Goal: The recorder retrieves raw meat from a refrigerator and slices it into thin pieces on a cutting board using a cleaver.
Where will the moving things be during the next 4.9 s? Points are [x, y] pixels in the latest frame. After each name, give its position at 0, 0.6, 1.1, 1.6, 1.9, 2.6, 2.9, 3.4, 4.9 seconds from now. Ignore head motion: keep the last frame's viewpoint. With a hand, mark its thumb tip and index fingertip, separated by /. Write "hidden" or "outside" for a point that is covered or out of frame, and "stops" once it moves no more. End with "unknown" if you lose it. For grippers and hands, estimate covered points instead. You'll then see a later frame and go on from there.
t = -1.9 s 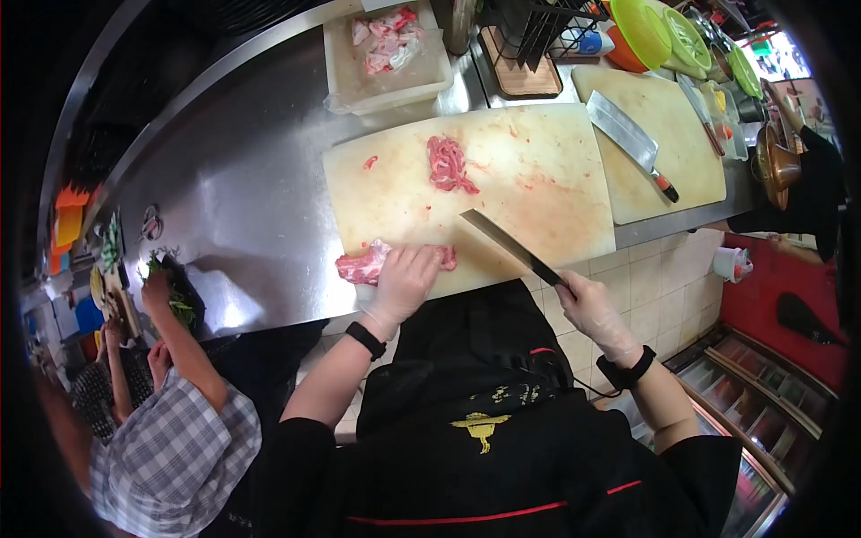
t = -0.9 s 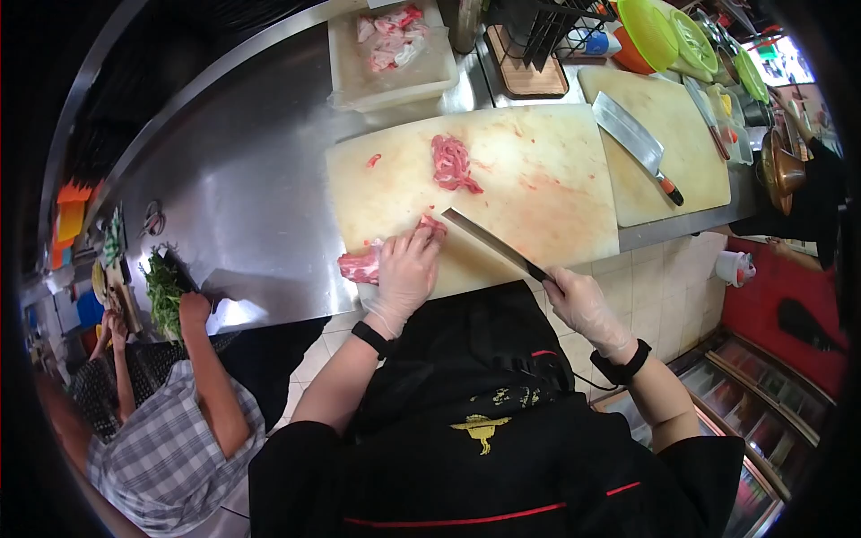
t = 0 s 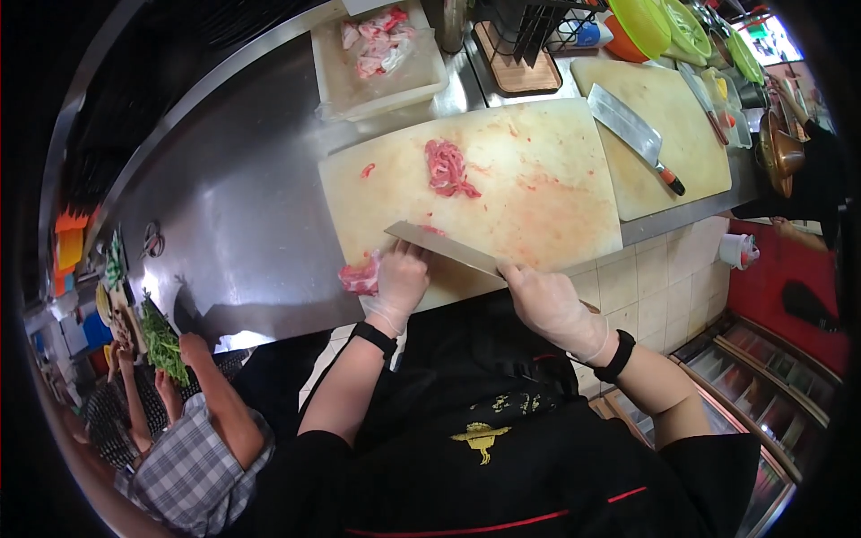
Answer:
black-handled cleaver: [449, 249] [438, 246] [423, 241] [472, 259] [482, 264] [523, 248] [478, 252] [480, 260] [465, 260]
right hand: [521, 285]/[509, 268] [508, 282]/[494, 265] [494, 278]/[484, 264] [539, 305]/[535, 288] [549, 304]/[541, 292] [564, 292]/[561, 290] [536, 296]/[539, 288] [536, 306]/[540, 301] [529, 294]/[523, 277]

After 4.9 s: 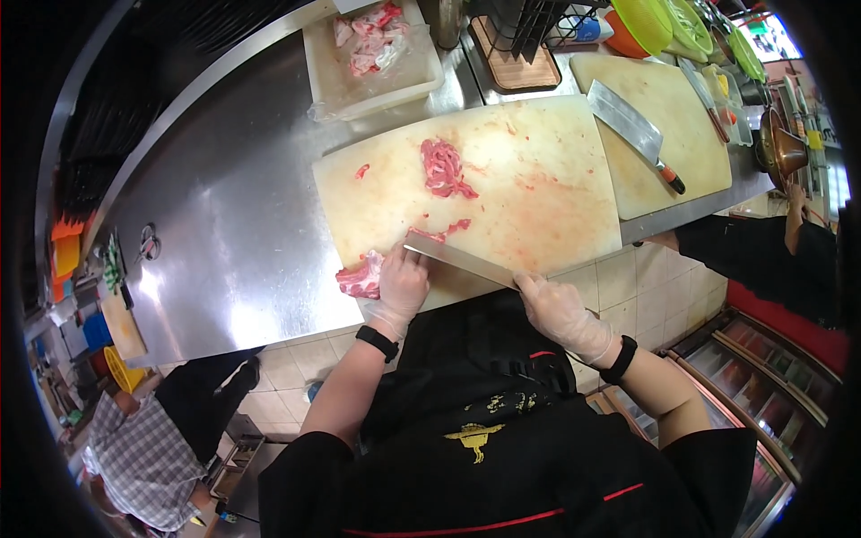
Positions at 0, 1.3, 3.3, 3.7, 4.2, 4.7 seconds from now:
black-handled cleaver: [463, 260] [492, 268] [445, 255] [438, 262] [417, 248] [486, 220]
right hand: [528, 294]/[522, 277] [556, 304]/[555, 294] [519, 307]/[503, 276] [509, 316]/[492, 286] [491, 295]/[480, 277] [536, 256]/[534, 250]

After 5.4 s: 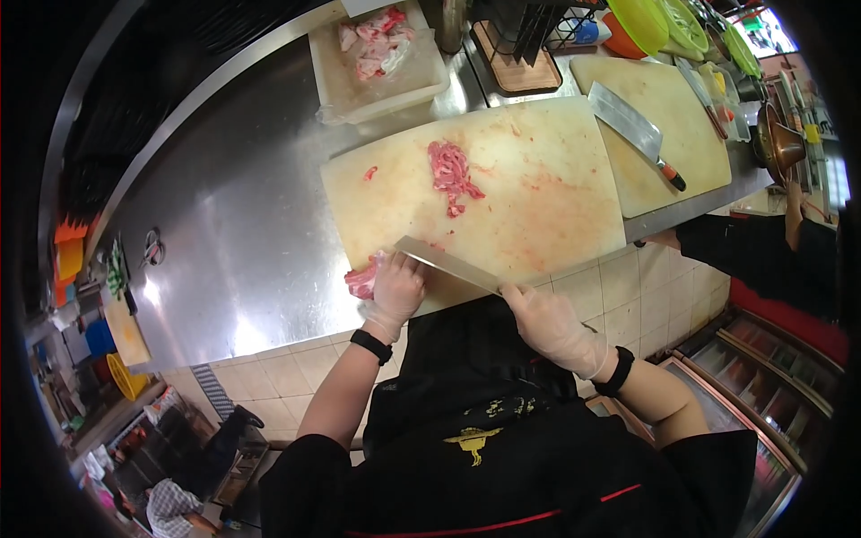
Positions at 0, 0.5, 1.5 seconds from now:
black-handled cleaver: [451, 265] [408, 246] [494, 258]
right hand: [522, 307]/[507, 284] [481, 289]/[470, 273] [542, 298]/[541, 288]

